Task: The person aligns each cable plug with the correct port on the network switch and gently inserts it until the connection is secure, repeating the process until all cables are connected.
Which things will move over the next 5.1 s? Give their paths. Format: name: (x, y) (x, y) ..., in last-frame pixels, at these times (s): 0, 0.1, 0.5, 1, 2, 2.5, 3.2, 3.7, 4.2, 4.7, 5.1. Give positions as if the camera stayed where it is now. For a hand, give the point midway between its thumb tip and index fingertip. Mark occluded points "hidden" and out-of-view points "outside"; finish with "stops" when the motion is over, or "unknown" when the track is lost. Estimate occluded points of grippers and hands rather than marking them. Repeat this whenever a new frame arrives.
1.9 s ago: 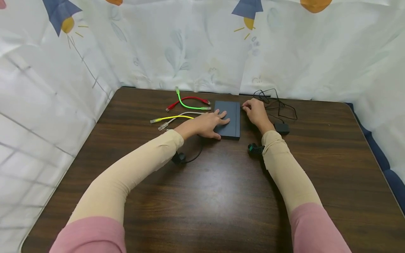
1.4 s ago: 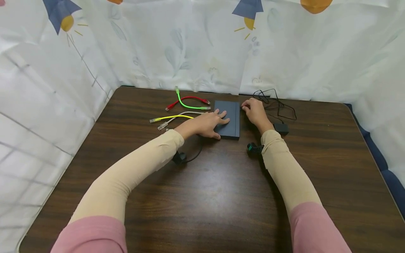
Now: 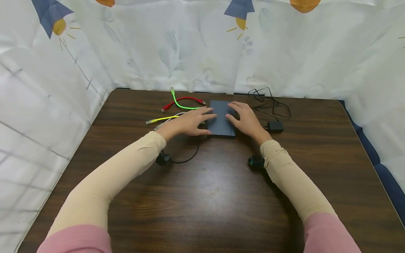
left hand: (208, 124) (206, 124) (199, 125) (192, 129) (192, 132) (194, 132) stops
right hand: (221, 110) (220, 111) (215, 118) (211, 126) stops

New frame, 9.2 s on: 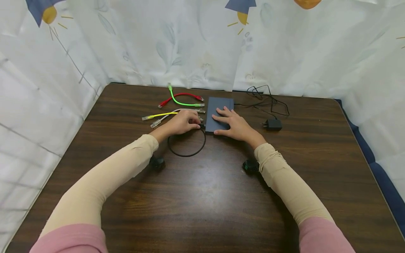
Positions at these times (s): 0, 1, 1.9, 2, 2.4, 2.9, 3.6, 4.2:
left hand: (194, 127) (195, 127) (193, 125) (192, 123) (193, 119) stops

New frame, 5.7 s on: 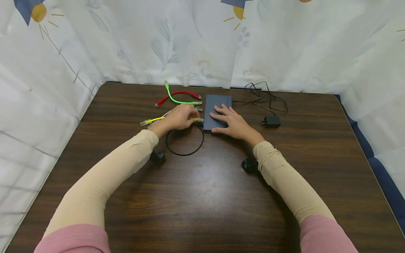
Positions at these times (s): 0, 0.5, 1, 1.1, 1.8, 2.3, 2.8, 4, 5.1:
yellow ethernet cable: (171, 117) (170, 117) (171, 116) (171, 115) (172, 116) (172, 117) (195, 117) stops

